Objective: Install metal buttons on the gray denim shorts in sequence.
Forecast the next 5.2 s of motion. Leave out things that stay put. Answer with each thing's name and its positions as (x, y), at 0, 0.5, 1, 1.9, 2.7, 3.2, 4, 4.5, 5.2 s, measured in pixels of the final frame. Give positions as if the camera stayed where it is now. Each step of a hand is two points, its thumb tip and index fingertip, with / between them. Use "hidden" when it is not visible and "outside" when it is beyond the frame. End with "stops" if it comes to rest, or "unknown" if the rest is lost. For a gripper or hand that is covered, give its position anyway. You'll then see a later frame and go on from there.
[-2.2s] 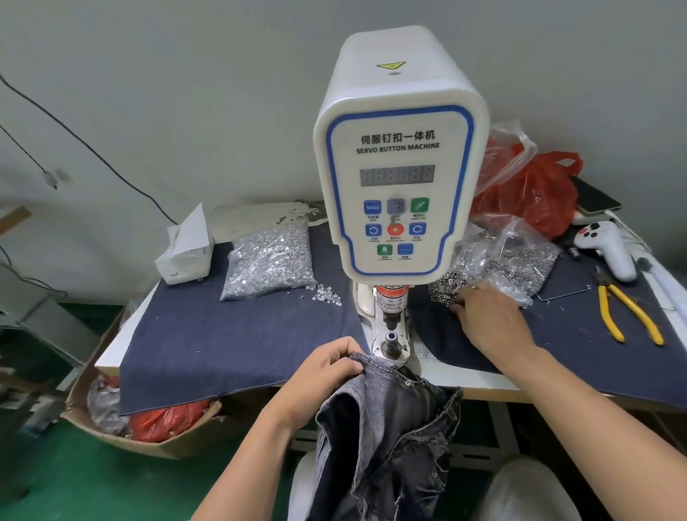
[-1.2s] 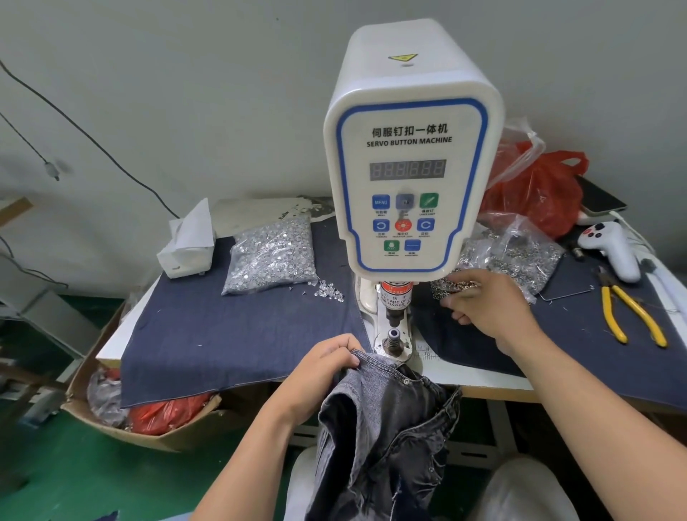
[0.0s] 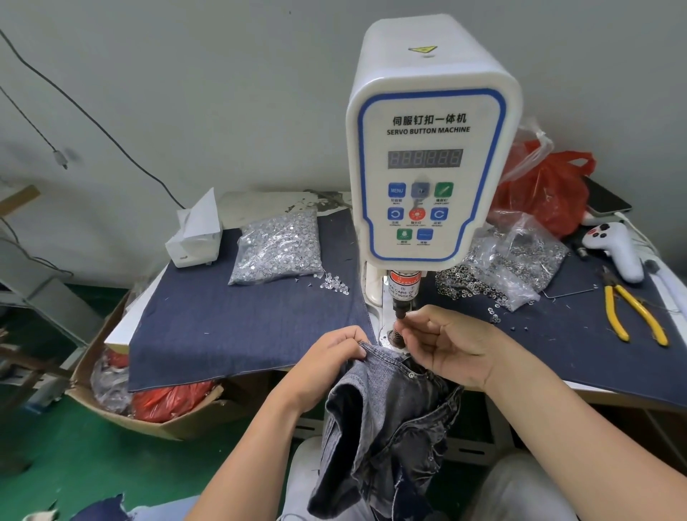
gray denim shorts: (386, 430) (386, 428) (398, 428) (426, 428) (426, 430) (426, 432) (426, 432) (432, 448) (416, 431)
left hand: (363, 353)/(364, 358) (364, 354)/(367, 359) (343, 305)/(353, 311) (353, 300)/(355, 294) (398, 321)/(397, 315) (400, 323)/(400, 319) (384, 314)/(390, 311) (415, 387)/(409, 377) (393, 369)/(376, 363)
right hand: (402, 323)/(399, 325) (417, 342)/(417, 347) (426, 358)/(432, 359) (421, 358)/(430, 361) (421, 359)/(429, 362) (419, 359)/(427, 360) (420, 362)/(428, 363) (424, 371)/(426, 370) (424, 358)/(451, 357)

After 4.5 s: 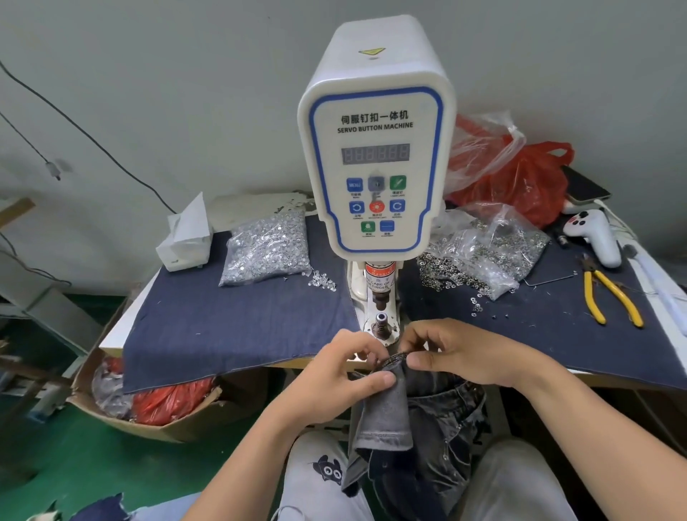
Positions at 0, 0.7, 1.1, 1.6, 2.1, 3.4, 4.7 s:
gray denim shorts: (411, 432) (397, 417) (388, 393) (386, 392) (387, 393) (387, 394) (376, 415)
left hand: (395, 375)/(388, 365) (375, 359)/(358, 354) (378, 338)/(355, 335) (349, 318)/(349, 338) (347, 322)/(353, 335) (348, 323)/(355, 337) (378, 367)/(376, 351)
right hand: (404, 359)/(405, 358) (404, 347)/(429, 344) (408, 324)/(411, 328) (408, 314)/(409, 324) (409, 313)/(408, 326) (409, 316)/(410, 328) (406, 336)/(418, 348)

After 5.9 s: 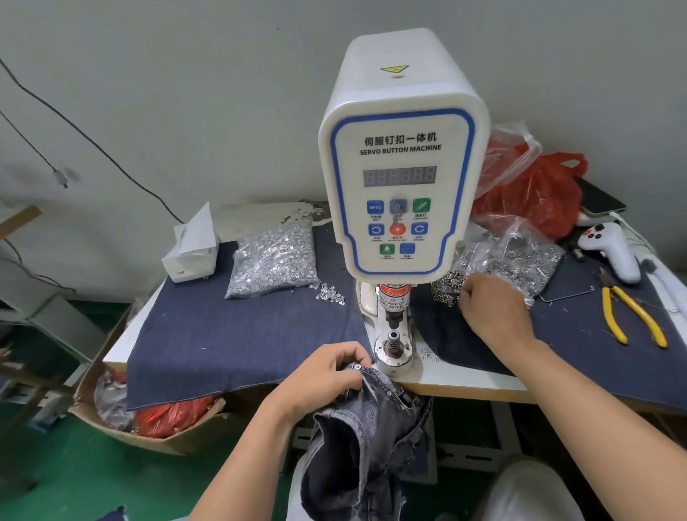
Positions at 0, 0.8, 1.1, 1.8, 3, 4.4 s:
gray denim shorts: (363, 443) (365, 446) (366, 447) (366, 447) (376, 451) (409, 441)
left hand: (363, 380)/(367, 377) (364, 382)/(368, 378) (363, 383)/(368, 378) (362, 382)/(369, 378) (382, 390)/(388, 379) (344, 345)/(353, 339)
right hand: (474, 292)/(471, 299) (402, 321)/(401, 338) (403, 321)/(398, 335) (399, 324)/(389, 337) (396, 394)/(395, 383) (422, 379)/(439, 380)

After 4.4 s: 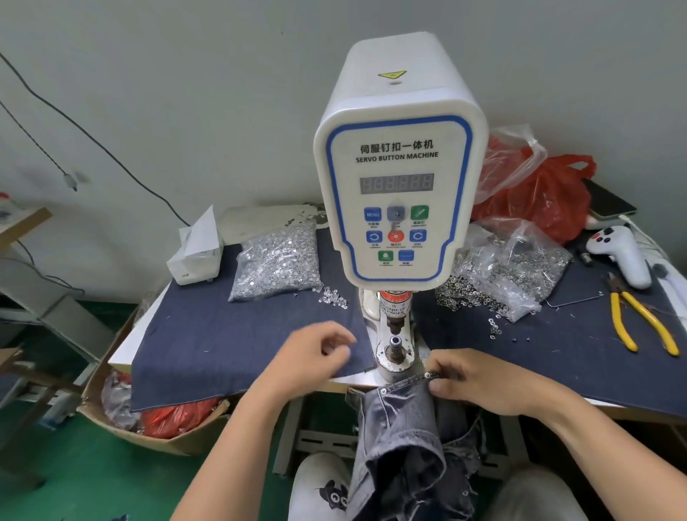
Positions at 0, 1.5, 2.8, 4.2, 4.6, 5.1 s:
gray denim shorts: (410, 449) (420, 463) (426, 486) (405, 425) stops
left hand: (345, 350)/(355, 344) (393, 335)/(393, 337) (408, 407)/(395, 400) (374, 342)/(378, 357) stops
right hand: (424, 385)/(441, 387) (423, 386)/(439, 389) (420, 414)/(445, 409) (427, 328)/(459, 346) stops

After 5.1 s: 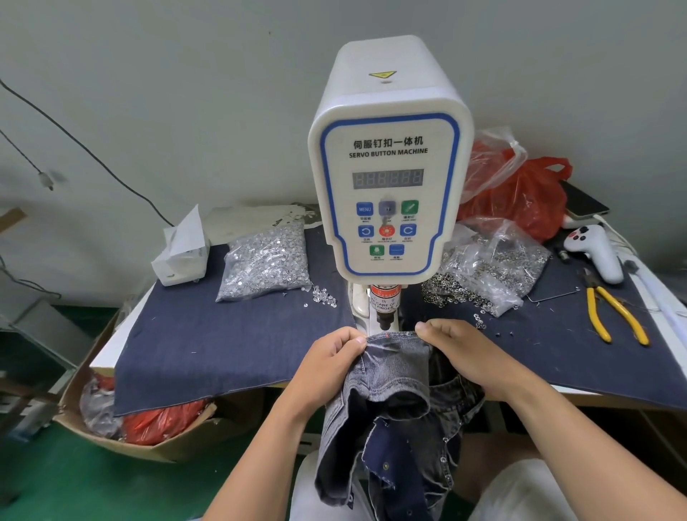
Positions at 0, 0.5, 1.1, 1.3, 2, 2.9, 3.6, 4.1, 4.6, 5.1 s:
gray denim shorts: (395, 419) (397, 421) (405, 454) (412, 464) (436, 457) (452, 468) (440, 463) (476, 488) (447, 468) (392, 447)
left hand: (365, 339)/(368, 355) (365, 340)/(367, 357) (380, 366)/(390, 373) (379, 356)/(388, 354) (386, 383)/(396, 375) (400, 430)/(394, 396) (372, 375)/(378, 407) (391, 438)/(381, 445) (380, 384)/(383, 404) (378, 365)/(363, 389)
right hand: (415, 322)/(446, 339) (414, 323)/(442, 342) (399, 364)/(420, 383) (384, 391)/(400, 376) (431, 366)/(422, 360) (409, 406)/(413, 393) (417, 371)/(415, 397) (414, 397)/(458, 407) (429, 431)/(415, 394) (457, 304)/(451, 308)

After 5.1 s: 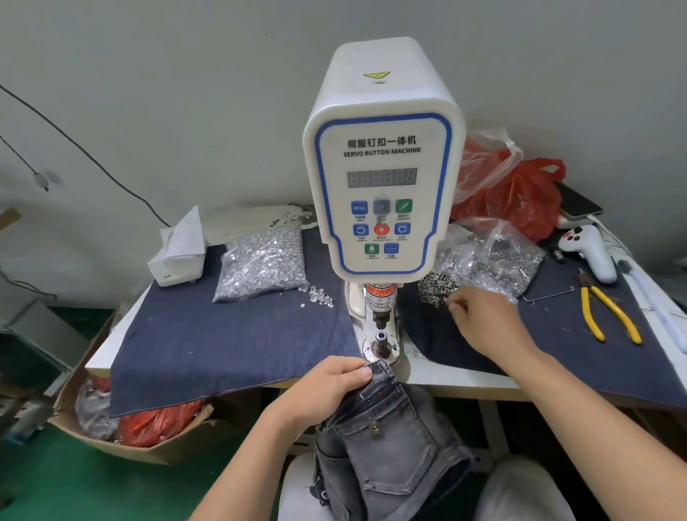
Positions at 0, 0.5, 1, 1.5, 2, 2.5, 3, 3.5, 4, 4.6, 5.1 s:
gray denim shorts: (389, 446) (368, 431) (367, 435) (367, 437) (366, 439) (404, 456) (433, 447) (433, 441) (432, 451) (434, 454) (442, 471)
left hand: (374, 364)/(359, 389) (357, 357)/(332, 372) (357, 358)/(331, 370) (359, 358)/(333, 374) (359, 359)/(332, 373) (385, 373)/(389, 388) (367, 365)/(350, 390) (297, 298)/(300, 299) (374, 331)/(377, 330) (377, 332)/(372, 341) (424, 442)/(401, 413)
right hand: (453, 303)/(447, 308) (451, 291)/(450, 298) (447, 286)/(451, 303) (382, 332)/(383, 337) (380, 328)/(378, 331) (402, 384)/(411, 395) (392, 388)/(414, 399) (393, 380)/(428, 388) (393, 381)/(425, 393) (394, 382)/(431, 389) (393, 400)/(410, 408)

